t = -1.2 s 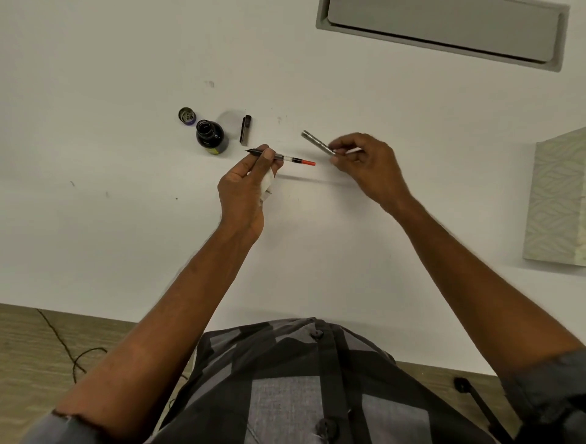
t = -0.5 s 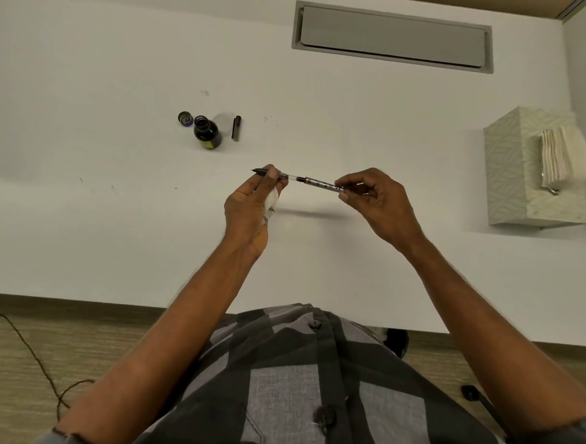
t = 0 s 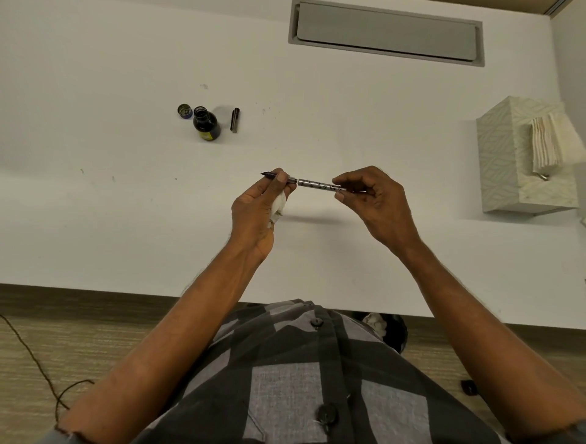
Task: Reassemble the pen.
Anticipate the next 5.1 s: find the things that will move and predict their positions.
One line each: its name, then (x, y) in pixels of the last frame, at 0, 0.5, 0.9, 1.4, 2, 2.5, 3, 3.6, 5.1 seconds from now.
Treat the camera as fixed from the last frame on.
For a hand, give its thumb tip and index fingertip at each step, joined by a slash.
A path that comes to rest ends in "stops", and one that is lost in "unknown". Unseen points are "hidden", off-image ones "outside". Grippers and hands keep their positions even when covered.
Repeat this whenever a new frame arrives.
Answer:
silver patterned pen barrel: (322, 186) (318, 188) (321, 192) (318, 194) (319, 194) (317, 194) (313, 187) (307, 182) (315, 175)
crumpled white tissue: (277, 207) (279, 213) (280, 216) (277, 219) (278, 219) (278, 220) (275, 215) (267, 212) (277, 204)
right hand: (341, 195)/(338, 183) (343, 197)/(345, 187) (349, 192)/(351, 193) (343, 203)/(345, 197) (343, 203)/(346, 195) (344, 200)/(342, 192) (342, 191)/(339, 189) (331, 194)/(333, 180) (334, 181)/(334, 178)

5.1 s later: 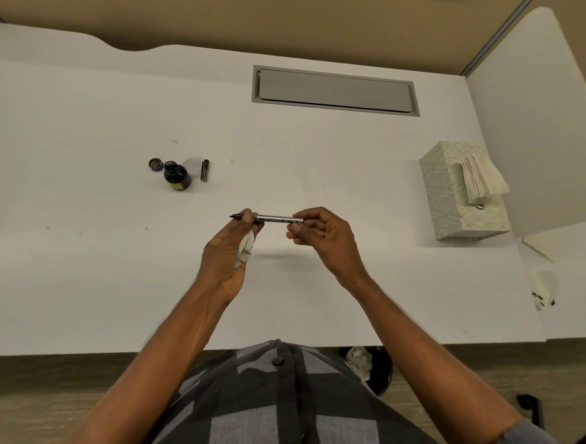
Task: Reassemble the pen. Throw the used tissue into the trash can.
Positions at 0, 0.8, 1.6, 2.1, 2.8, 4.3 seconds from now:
fountain pen nib section with ink converter: (245, 217) (245, 220) (257, 201) (247, 168) (245, 164) hidden
silver patterned pen barrel: (280, 219) (277, 222) (272, 229) (252, 193) (246, 187) hidden
crumpled white tissue: (245, 248) (247, 251) (254, 235) (246, 199) (240, 195) outside
left hand: (250, 216)/(252, 213) (251, 220)/(257, 219) (260, 206)/(263, 211) (249, 180)/(245, 175) (244, 171)/(245, 175) outside
right hand: (297, 223)/(298, 220) (297, 224)/(295, 230) (269, 223)/(265, 219) (253, 187)/(255, 180) (246, 183)/(252, 173) outside

